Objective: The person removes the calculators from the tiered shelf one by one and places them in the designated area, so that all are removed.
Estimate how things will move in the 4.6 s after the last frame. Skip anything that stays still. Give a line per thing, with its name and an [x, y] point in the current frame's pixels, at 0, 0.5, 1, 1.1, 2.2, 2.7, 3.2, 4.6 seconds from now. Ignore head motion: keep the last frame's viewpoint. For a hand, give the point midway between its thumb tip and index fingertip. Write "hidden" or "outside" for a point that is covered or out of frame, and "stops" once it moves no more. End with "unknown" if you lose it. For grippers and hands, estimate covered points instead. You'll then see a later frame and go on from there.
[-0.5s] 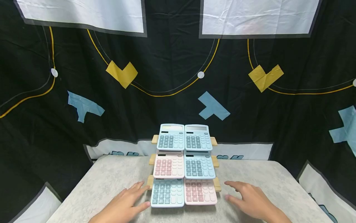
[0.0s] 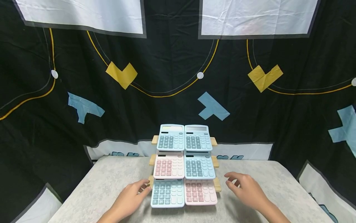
right hand: [220, 179] [217, 168] [215, 159] [215, 158] [212, 148] [210, 145] [208, 144] [205, 144]

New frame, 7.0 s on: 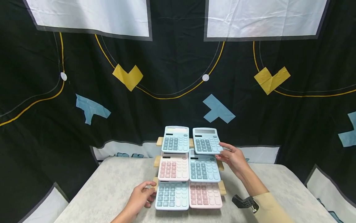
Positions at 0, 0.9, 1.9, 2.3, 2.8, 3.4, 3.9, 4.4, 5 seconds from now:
light blue calculator: [207, 141] [225, 139] [243, 146] [248, 151] [252, 157] [256, 163] [257, 169] [259, 171] [259, 171]
right hand: [215, 147] [234, 146] [252, 153] [256, 157] [262, 164] [267, 170] [269, 175] [271, 177] [274, 179]

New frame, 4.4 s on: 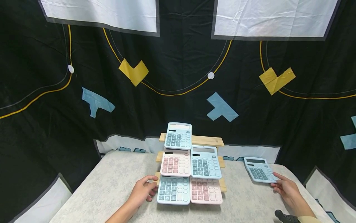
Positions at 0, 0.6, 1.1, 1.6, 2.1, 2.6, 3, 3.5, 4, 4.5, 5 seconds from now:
right hand: [271, 177] [274, 178] [274, 180] [273, 180] [276, 179] [278, 177] [267, 168] [251, 160] [242, 155] [228, 153] [218, 149]

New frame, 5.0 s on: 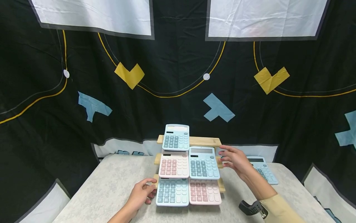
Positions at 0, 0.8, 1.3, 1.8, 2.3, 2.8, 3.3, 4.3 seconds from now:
light blue calculator: [176, 138] [176, 138] [176, 138] [176, 138] [176, 138] [176, 137] [176, 137] [183, 135]
right hand: [216, 149] [203, 145] [193, 143] [188, 142] [185, 143] [183, 144] [184, 143] [191, 141]

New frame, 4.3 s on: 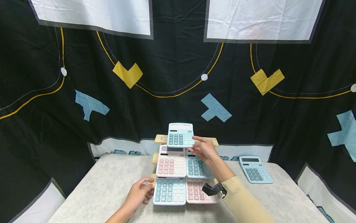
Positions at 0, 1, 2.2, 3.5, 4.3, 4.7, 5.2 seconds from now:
light blue calculator: [181, 135] [201, 135] [226, 138] [232, 159] [232, 167] stops
right hand: [189, 141] [209, 140] [234, 144] [241, 166] [240, 173] stops

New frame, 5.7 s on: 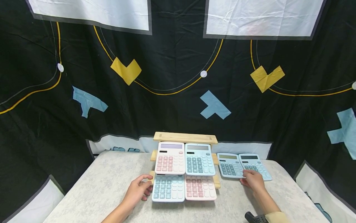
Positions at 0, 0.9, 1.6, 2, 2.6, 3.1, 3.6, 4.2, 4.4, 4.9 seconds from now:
right hand: [240, 172] [252, 174] [256, 177] [252, 177] [246, 178] [236, 177] [234, 175] [229, 169] [227, 168] [219, 166]

